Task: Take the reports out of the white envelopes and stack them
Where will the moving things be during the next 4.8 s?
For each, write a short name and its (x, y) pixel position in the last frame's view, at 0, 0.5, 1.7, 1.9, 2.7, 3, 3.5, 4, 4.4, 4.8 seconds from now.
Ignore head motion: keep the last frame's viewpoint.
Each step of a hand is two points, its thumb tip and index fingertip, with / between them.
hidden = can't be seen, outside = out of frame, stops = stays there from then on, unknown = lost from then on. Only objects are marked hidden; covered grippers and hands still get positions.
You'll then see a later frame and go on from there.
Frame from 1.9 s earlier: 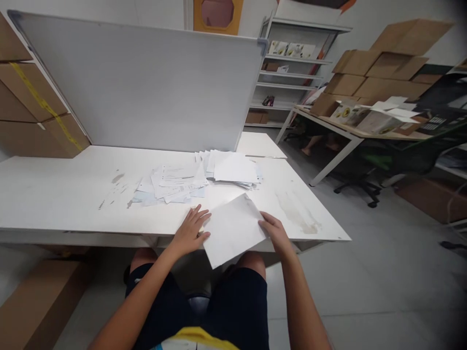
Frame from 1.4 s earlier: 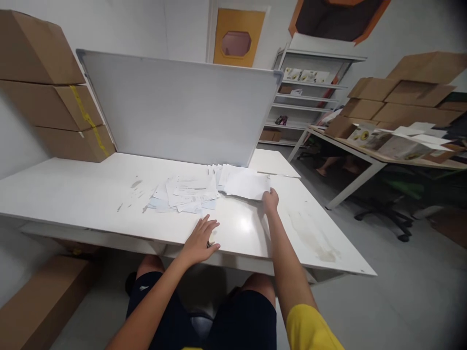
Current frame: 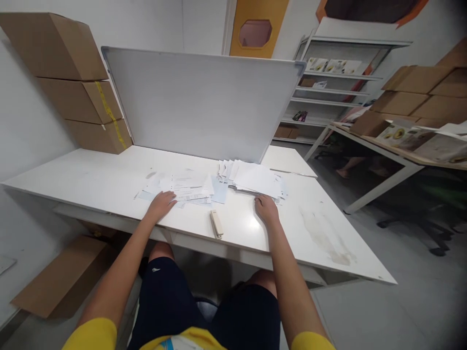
printed form set with punched holes: (192, 187) (197, 192) (200, 186) (204, 185) (209, 188) (209, 189) (208, 188) (234, 260) (252, 267) (253, 260)
left hand: (176, 200)/(176, 196) (178, 203)/(181, 199) (179, 200)/(180, 194) (183, 194)/(175, 180) (188, 194)/(190, 194) (188, 194)/(190, 193) (187, 193)/(190, 193) (189, 194)/(196, 198) stops
right hand: (258, 199)/(253, 200) (259, 201)/(254, 201) (222, 200)/(223, 201) (227, 199)/(226, 199) (227, 197)/(227, 193) (229, 197)/(227, 194) (229, 195)/(227, 195) (267, 247)/(262, 239) (279, 266)/(277, 254) (285, 260)/(287, 249)

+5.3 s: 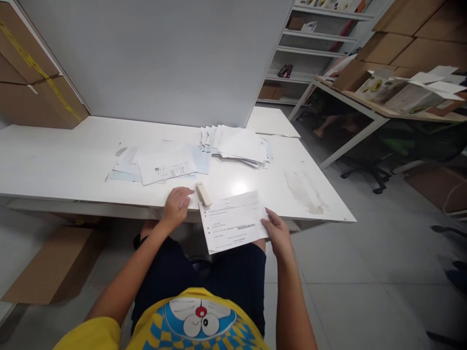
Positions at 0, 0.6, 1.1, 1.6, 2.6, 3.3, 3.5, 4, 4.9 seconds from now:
printed form set with punched holes: (233, 222) (238, 209) (255, 179) (244, 147) stops
white paper set with QR code: (166, 162) (166, 162) (166, 162) (166, 162) (162, 187) (154, 181) (157, 179) (161, 173) (216, 207)
left hand: (190, 197)/(196, 192) (211, 212)/(219, 204) (202, 193)/(207, 181) (191, 180)/(188, 169) (163, 211)/(172, 201) (146, 204)/(153, 195) (148, 199)/(146, 187) (143, 198)/(149, 180) (176, 225)/(195, 204)
right hand: (262, 219)/(263, 208) (265, 211)/(264, 200) (279, 188)/(281, 179) (261, 158)/(270, 152) (239, 176)/(237, 168) (240, 177)/(236, 172) (240, 177)/(236, 171) (239, 176)/(234, 172) (249, 189)/(232, 191)

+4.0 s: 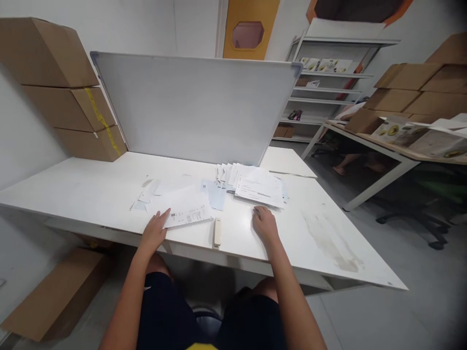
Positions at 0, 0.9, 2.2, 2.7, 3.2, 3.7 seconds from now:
white paper set with QR code: (182, 205) (235, 250) (265, 233) (235, 272) (245, 277) (243, 265)
left hand: (162, 227)/(169, 210) (191, 261)/(212, 241) (229, 241)/(233, 236) (201, 267)/(200, 272) (212, 270)/(212, 276) (223, 264)/(224, 266)
right hand: (256, 214)/(252, 208) (268, 231)/(250, 231) (287, 248)/(283, 247) (264, 288)/(258, 283) (275, 291)/(270, 281) (249, 261)/(242, 260)

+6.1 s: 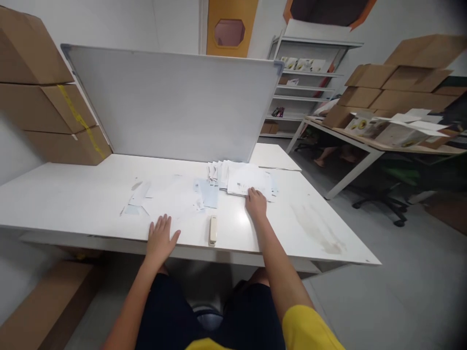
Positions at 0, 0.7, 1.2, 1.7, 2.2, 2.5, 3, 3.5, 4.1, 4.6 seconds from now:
blank-backed white paper set: (173, 199) (167, 232) (192, 249) (228, 249) (243, 250) (255, 235) (278, 230) (280, 231) (242, 276) (245, 270)
left hand: (178, 232)/(171, 219) (153, 254)/(159, 250) (169, 290)/(169, 281) (182, 252)/(189, 246) (208, 247)/(211, 243) (214, 238)/(218, 235) (245, 235)/(244, 230) (248, 241)/(249, 239) (213, 270)/(214, 277) (214, 261)/(218, 262)
right hand: (250, 197)/(249, 189) (205, 270)/(196, 266) (200, 267)/(197, 253) (238, 265)/(236, 250) (262, 271)/(259, 253) (280, 252)/(285, 236) (289, 240)/(289, 235) (296, 246)/(291, 241) (268, 288)/(262, 275) (277, 280)/(273, 267)

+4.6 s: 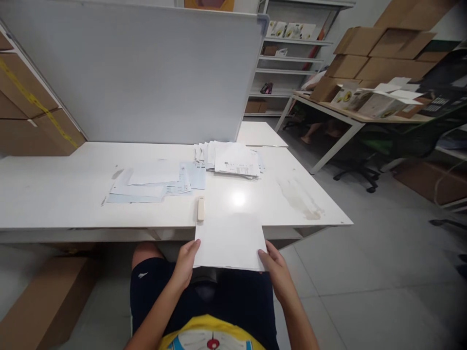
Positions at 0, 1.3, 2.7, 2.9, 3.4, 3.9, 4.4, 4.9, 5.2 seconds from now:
blank-backed white paper set: (230, 244) (230, 242) (232, 157) (234, 159) stops
white and pale blue paper set: (155, 172) (155, 172) (155, 172) (155, 172) (155, 184) (154, 182) (155, 187) (161, 190) (160, 178)
left hand: (201, 240)/(206, 240) (200, 239)/(205, 242) (162, 197)/(161, 189) (163, 197)/(161, 188) (148, 193)/(139, 186) (145, 191)/(134, 182) (133, 189)/(132, 184) (141, 191)/(140, 191) (136, 189)/(138, 187)
right hand: (261, 248)/(258, 238) (208, 230)/(197, 225) (241, 175)/(235, 165) (239, 180)/(234, 169) (174, 203)/(174, 187) (180, 198)/(174, 192) (182, 194)/(185, 189) (185, 179)/(187, 175) (193, 166)/(190, 162)

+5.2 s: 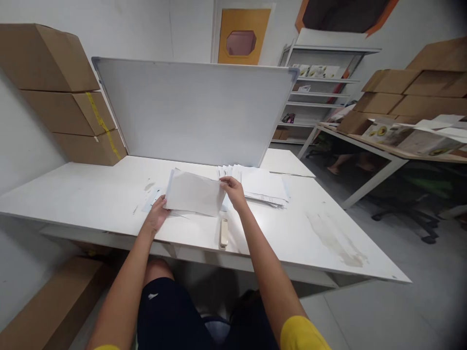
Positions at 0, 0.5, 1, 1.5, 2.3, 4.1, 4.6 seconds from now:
white and pale blue paper set: (195, 193) (201, 197) (203, 198) (200, 197) (194, 198) hidden (251, 253)
left hand: (169, 199)/(169, 197) (177, 202)/(174, 202) (178, 202)/(174, 206) (178, 202)/(178, 203) (176, 201)/(177, 204) (206, 205)/(210, 207) (241, 221)/(244, 225)
right hand: (222, 185)/(219, 181) (223, 193)/(223, 187) (225, 194)/(224, 197) (223, 193)/(221, 195) (217, 194)/(218, 190) unknown

